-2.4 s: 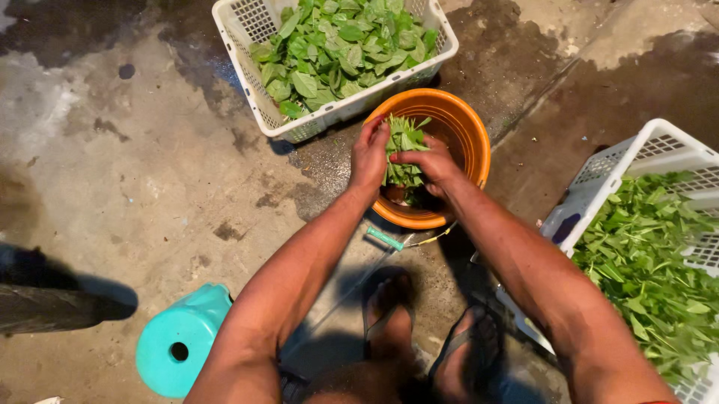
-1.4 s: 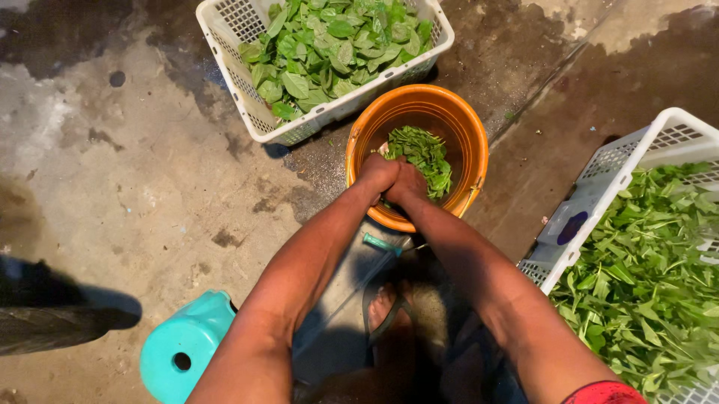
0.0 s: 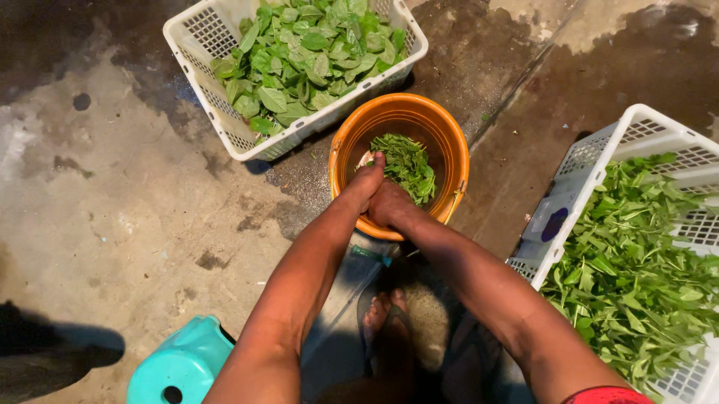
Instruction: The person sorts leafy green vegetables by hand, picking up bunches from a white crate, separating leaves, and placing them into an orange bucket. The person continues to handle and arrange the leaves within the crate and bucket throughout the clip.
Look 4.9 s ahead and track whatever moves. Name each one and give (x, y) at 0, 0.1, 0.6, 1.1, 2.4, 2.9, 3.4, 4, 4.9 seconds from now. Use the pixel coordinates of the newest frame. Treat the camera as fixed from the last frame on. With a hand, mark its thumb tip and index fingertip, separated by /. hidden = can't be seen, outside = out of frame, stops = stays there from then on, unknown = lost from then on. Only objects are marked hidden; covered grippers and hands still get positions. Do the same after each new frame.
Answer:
large bunch of leafy green stems: (404, 167) (403, 168) (390, 176) (394, 175) (367, 176) (405, 174) stops
small bunch of leafy green sprigs: hidden hidden hidden hidden hidden hidden hidden (650, 234) (690, 259)
left hand: (379, 152)/(381, 171) (379, 152)/(381, 170) (399, 154)/(399, 150) (386, 164)/(390, 152) (351, 197)/(345, 186) (577, 305)/(583, 296) outside (648, 242)/(658, 238) (718, 268)/(695, 276)
right hand: (372, 212)/(376, 204) (368, 210)/(373, 201) (407, 156)/(408, 154) (409, 170)/(402, 162) (710, 279)/(704, 264) (624, 266)/(629, 260) outside (675, 358)/(682, 348) (715, 363)/outside

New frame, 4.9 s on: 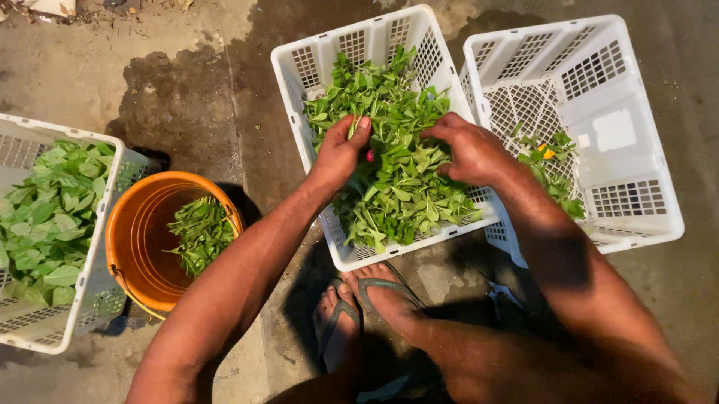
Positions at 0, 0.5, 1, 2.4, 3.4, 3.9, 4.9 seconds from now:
small bunch of leafy green sprigs: (357, 129) (364, 133) (383, 146) (273, 128) (275, 152) (275, 152) (333, 184)
heap of loose narrow green leaves: (393, 155) (393, 155) (393, 155) (393, 155) (393, 155) (393, 155) (403, 123)
left hand: (371, 120)/(375, 133) (383, 129)/(385, 127) (406, 159)/(407, 136) (272, 116)/(283, 122) (279, 141)/(288, 149) (280, 143)/(288, 149) (345, 194)/(348, 193)
right hand: (437, 171)/(425, 138) (440, 147)/(434, 142) (442, 137)/(436, 131) (360, 125)/(352, 79) (329, 163)/(322, 115) (343, 146)/(333, 111) (441, 89)/(433, 68)

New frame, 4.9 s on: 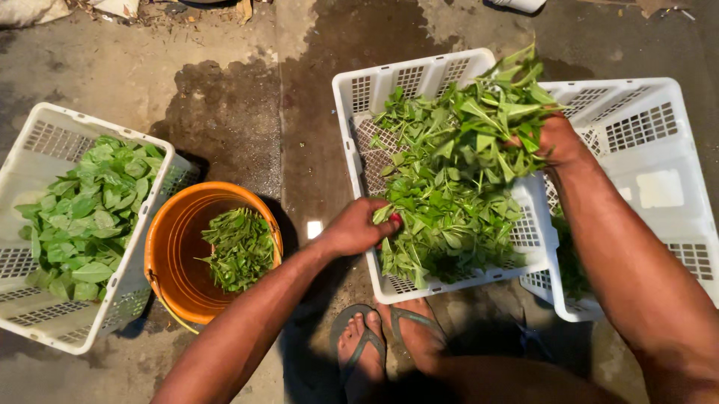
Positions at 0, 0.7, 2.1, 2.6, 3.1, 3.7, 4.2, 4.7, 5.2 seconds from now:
small bunch of leafy green sprigs: (384, 214) hidden hidden (385, 114) (369, 136) (395, 138) (337, 124) (351, 119) (309, 128)
heap of loose narrow green leaves: (461, 163) (445, 189) (437, 171) (435, 184) stops
left hand: (396, 227)/(397, 225) (397, 165)/(388, 166) (405, 123)/(412, 112) (387, 122)/(395, 112) (386, 132)/(390, 133) (413, 138)/(416, 129) (335, 105)/(348, 106) (360, 109)/(370, 103) (305, 107)/(317, 114)
right hand: (504, 135)/(497, 113) (495, 231)/(498, 200) (467, 183)/(470, 129) (493, 226)/(474, 193) (453, 160)/(435, 144) (431, 147)/(432, 142) (421, 128)/(407, 113) (399, 116)/(403, 111) (373, 128)/(355, 107)

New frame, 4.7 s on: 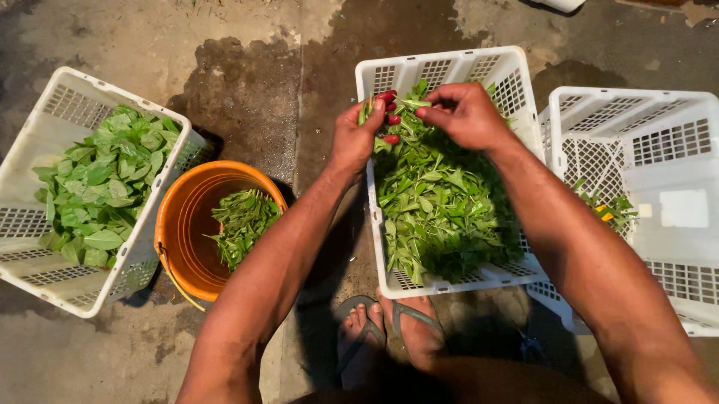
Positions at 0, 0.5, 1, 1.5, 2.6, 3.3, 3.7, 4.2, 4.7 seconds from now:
small bunch of leafy green sprigs: (371, 113) (327, 119) (356, 121) (379, 136) (356, 146) (405, 155) (381, 146) (386, 150) (416, 167)
left hand: (381, 104)/(392, 98) (325, 98)/(336, 106) (373, 114)/(375, 102) (389, 122)/(396, 119) (374, 145)/(377, 140) (422, 142)/(427, 141) (399, 132)/(399, 138) (413, 152)/(405, 148) (435, 172)/(439, 163)
right hand: (419, 114)/(424, 109) (391, 124)/(373, 101) (396, 125)/(401, 112) (402, 215)/(403, 180) (420, 186)/(418, 182) (446, 170)/(445, 161) (488, 225)/(462, 212) (434, 195)/(427, 195) (450, 198)/(454, 197)

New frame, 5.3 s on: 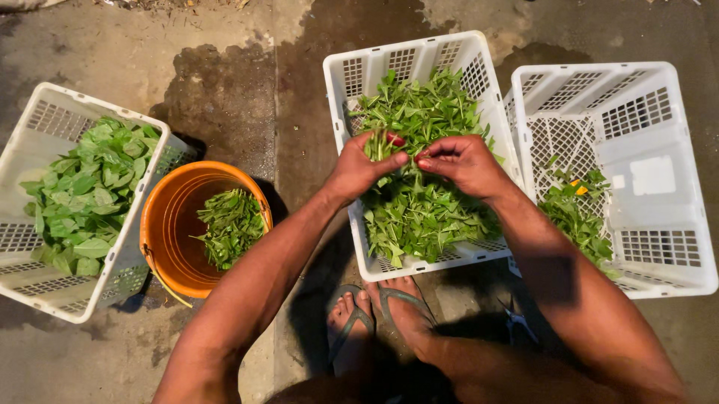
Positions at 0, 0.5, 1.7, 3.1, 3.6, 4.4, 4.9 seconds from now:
small bunch of leafy green sprigs: (382, 148) (374, 151) (348, 147) (359, 132) (360, 136) (392, 146) (358, 145)
left hand: (404, 158)/(400, 144) (395, 155)/(390, 150) (366, 147)/(363, 141) (375, 120)/(381, 121) (383, 139)/(382, 127) (412, 144)/(415, 137) (363, 130)/(371, 128)
right hand: (426, 163)/(422, 158) (461, 122)/(459, 111) (430, 128)/(430, 121) (431, 130)/(430, 122) (452, 148)/(453, 143) (434, 142)/(431, 143) (421, 145)/(413, 151)

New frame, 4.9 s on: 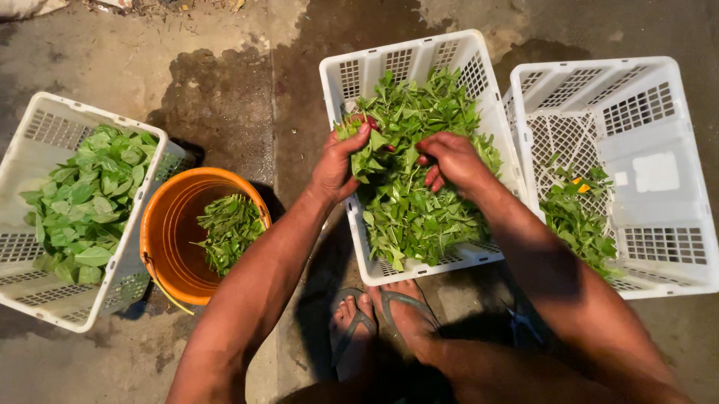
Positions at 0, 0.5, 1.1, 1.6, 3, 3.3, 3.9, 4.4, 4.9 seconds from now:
small bunch of leafy green sprigs: (362, 144) (351, 144) (364, 140) (389, 130) (352, 132) (356, 135) (356, 142) (356, 144) (370, 144)
left hand: (366, 128)/(374, 126) (373, 141)/(368, 134) (387, 146)/(383, 138) (411, 133)/(414, 121) (368, 118)/(370, 117) (373, 124)/(375, 129) (376, 142)/(374, 135) (376, 142)/(376, 136) (391, 148)/(388, 130)
right hand: (425, 143)/(416, 149) (422, 150)/(416, 143) (446, 162)/(439, 156) (460, 144)/(451, 137) (423, 137)/(415, 122) (419, 153)/(428, 141) (444, 133)/(448, 126) (410, 183)/(403, 164) (437, 127)/(438, 131)

